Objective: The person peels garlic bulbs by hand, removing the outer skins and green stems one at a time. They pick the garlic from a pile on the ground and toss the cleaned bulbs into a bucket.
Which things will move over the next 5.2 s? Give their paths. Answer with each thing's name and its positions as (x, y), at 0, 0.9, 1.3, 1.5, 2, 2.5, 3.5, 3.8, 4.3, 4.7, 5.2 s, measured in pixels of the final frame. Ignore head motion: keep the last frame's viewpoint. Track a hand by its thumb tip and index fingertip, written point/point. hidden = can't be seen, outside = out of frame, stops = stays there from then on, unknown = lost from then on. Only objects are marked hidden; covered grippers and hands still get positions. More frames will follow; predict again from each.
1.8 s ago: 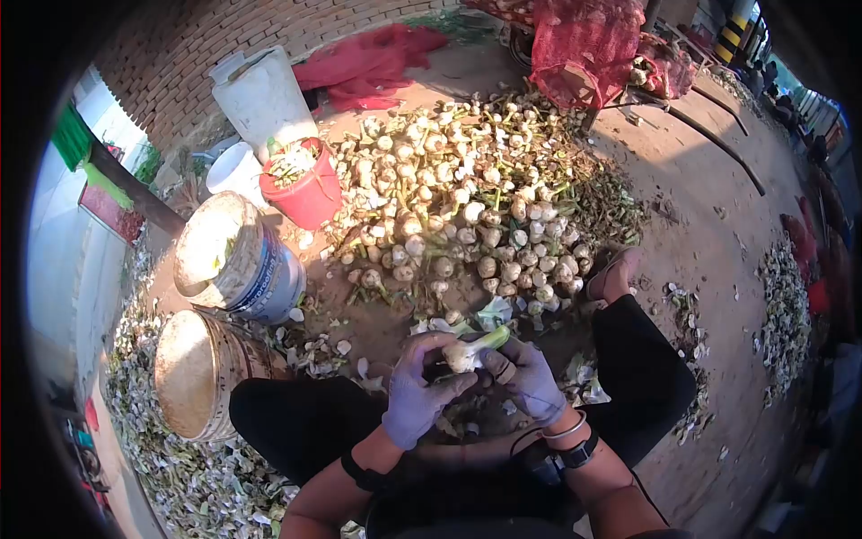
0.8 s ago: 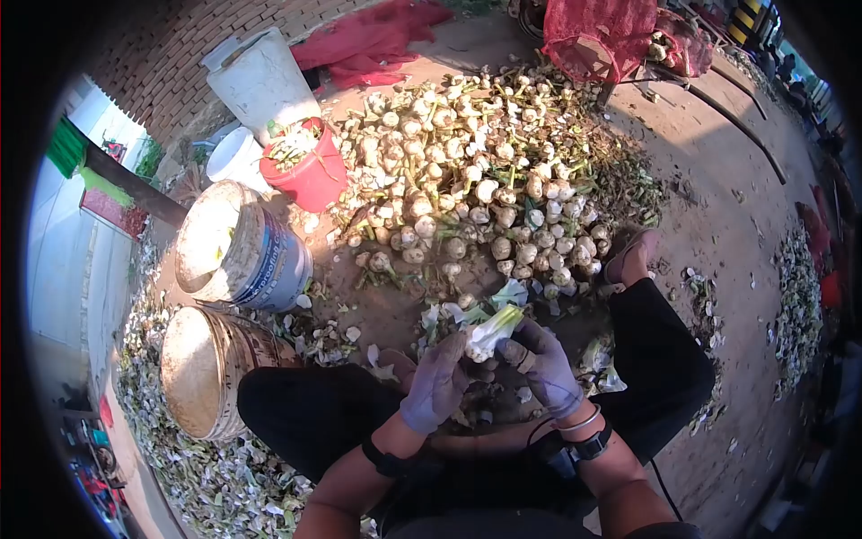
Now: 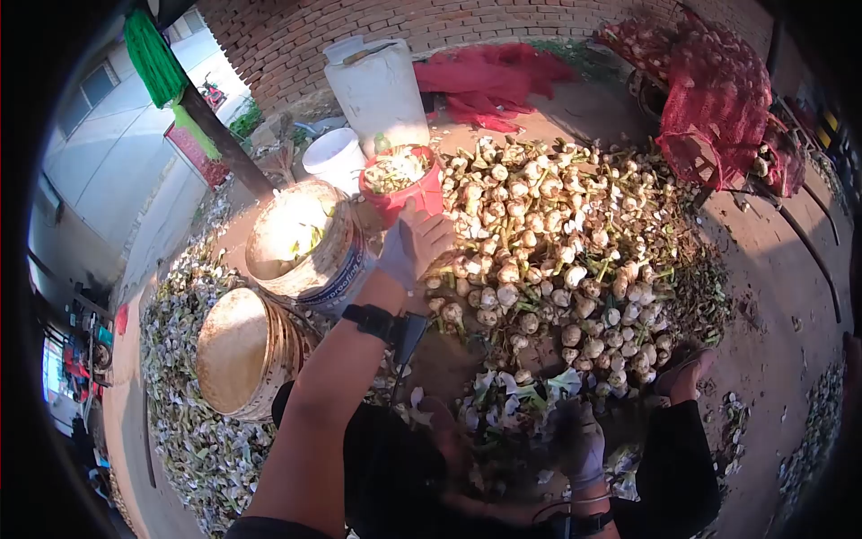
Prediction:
small garlic bulb with long stem: hidden hidden (614, 316) (600, 352) (532, 523) outside (483, 463) (484, 444) (445, 377) (430, 375) (449, 390)
garlic bulb with stem: (518, 342) (518, 342) (518, 342) (518, 342) (518, 342) (518, 342) (518, 342) (518, 342) (518, 342) (518, 342) (526, 322)
left hand: (406, 200)/(427, 201) (533, 409)/(533, 408) (544, 340)/(550, 344) (592, 353)/(595, 341) outside/(530, 510) outside (476, 458)/(502, 450) (490, 428)/(511, 424) (434, 359)/(447, 360) (413, 361)/(430, 354) (449, 372)/(456, 375)
right hand: (596, 405)/(564, 401) (592, 390)/(585, 365) (609, 313)/(615, 313) (608, 357)/(607, 340) (550, 529)/(547, 501) outside (528, 464)/(512, 447) (505, 451)/(501, 443) (514, 363)/(525, 360) (435, 391)/(438, 391) (516, 349)/(514, 339)

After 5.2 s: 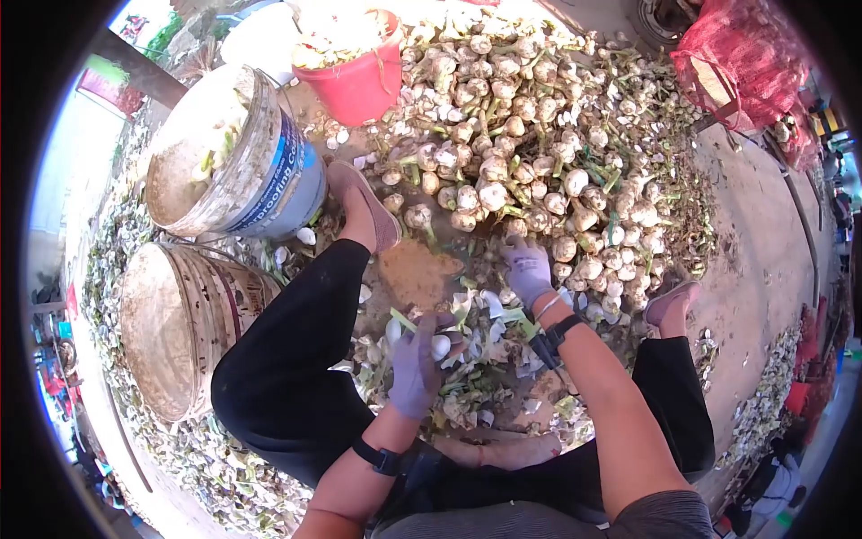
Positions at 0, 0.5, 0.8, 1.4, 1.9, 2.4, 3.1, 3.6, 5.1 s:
small garlic bulb with long stem: (439, 346) (513, 434) (521, 463) (541, 473) (522, 469) (493, 454) (427, 376) (441, 393) (516, 482)
garlic bulb with stem: (515, 232) (534, 416) (545, 445) (554, 435) (546, 438) (503, 436) (446, 347) (459, 363) hidden
left hand: (438, 322)/(446, 322) (534, 437)/(541, 412) (542, 467)/(548, 438) (561, 468)/(566, 437) (550, 452)/(545, 421) (503, 427)/(522, 418) (406, 337)/(445, 325) (433, 355)/(467, 343) (544, 471)/(548, 450)
right hand: (505, 268)/(502, 255) (567, 403)/(546, 386) (588, 455)/(561, 434) (588, 451)/(584, 436) (582, 461)/(577, 445) (599, 484)/(561, 479) (521, 299)/(525, 291) (529, 344)/(518, 335) (572, 463)/(556, 448)

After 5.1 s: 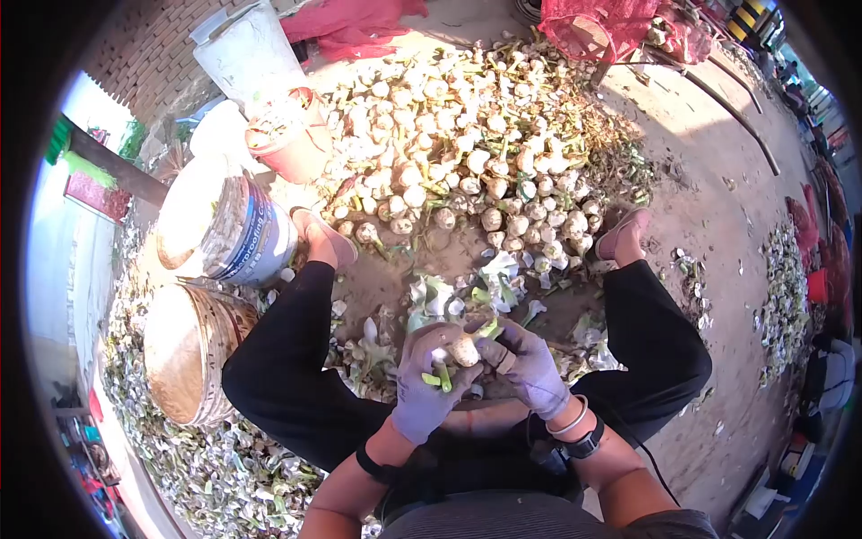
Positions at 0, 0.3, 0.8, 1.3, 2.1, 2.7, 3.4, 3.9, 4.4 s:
small garlic bulb with long stem: (446, 376) (457, 388) (464, 375) (437, 370) (330, 285) hidden hidden hidden hidden
garlic bulb with stem: hidden (475, 376) (476, 360) (455, 358) (349, 270) hidden hidden hidden hidden
garlic bulb with green stem: (465, 350) (474, 342) (484, 331) (458, 340) (328, 252) hidden hidden hidden hidden
garlic bulb with leafy stem: hidden hidden hidden hidden hidden (494, 270) (468, 364) (455, 344) (427, 317)
left hand: (477, 367)/(456, 331) (482, 372)/(483, 341) (468, 333)/(471, 318) (457, 345)/(462, 327) (311, 249)/(332, 234) (439, 300)/(429, 263) (475, 385)/(458, 350) (455, 337)/(458, 323) (411, 298)/(437, 302)
right hand: (486, 340)/(471, 334) (496, 339)/(488, 337) (508, 342)/(497, 328) (535, 333)/(496, 333) (516, 252)/(518, 240) (513, 254)/(515, 263) (490, 358)/(469, 348) (489, 347)/(481, 321) (482, 325)/(457, 315)

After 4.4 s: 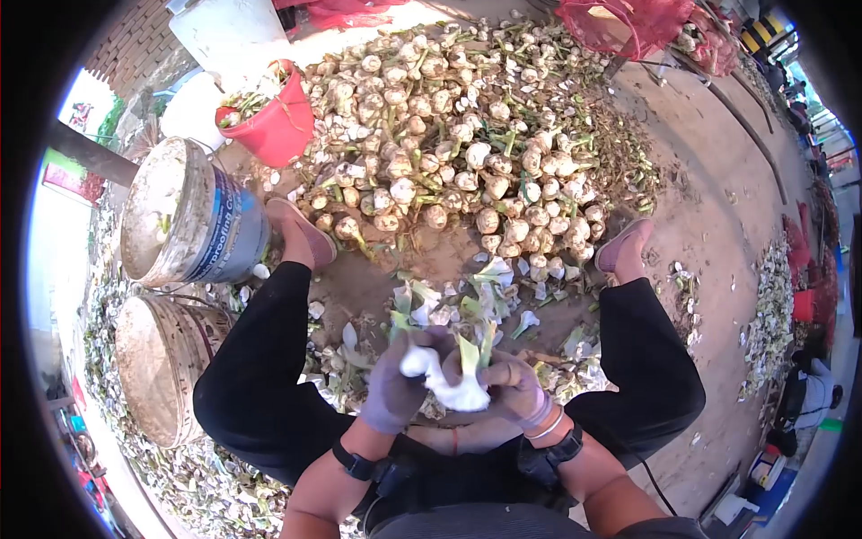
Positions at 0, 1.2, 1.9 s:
garlic bulb with leafy stem: (419, 361) (429, 437) (421, 467)
large brownish garlic bulb: hidden (450, 415) (442, 445)
left hand: (399, 333)/(429, 338) (456, 439)/(450, 388) (452, 476)/(433, 416)
right hand: (484, 381)/(454, 362) (451, 430)/(480, 409) (496, 439)/(484, 434)

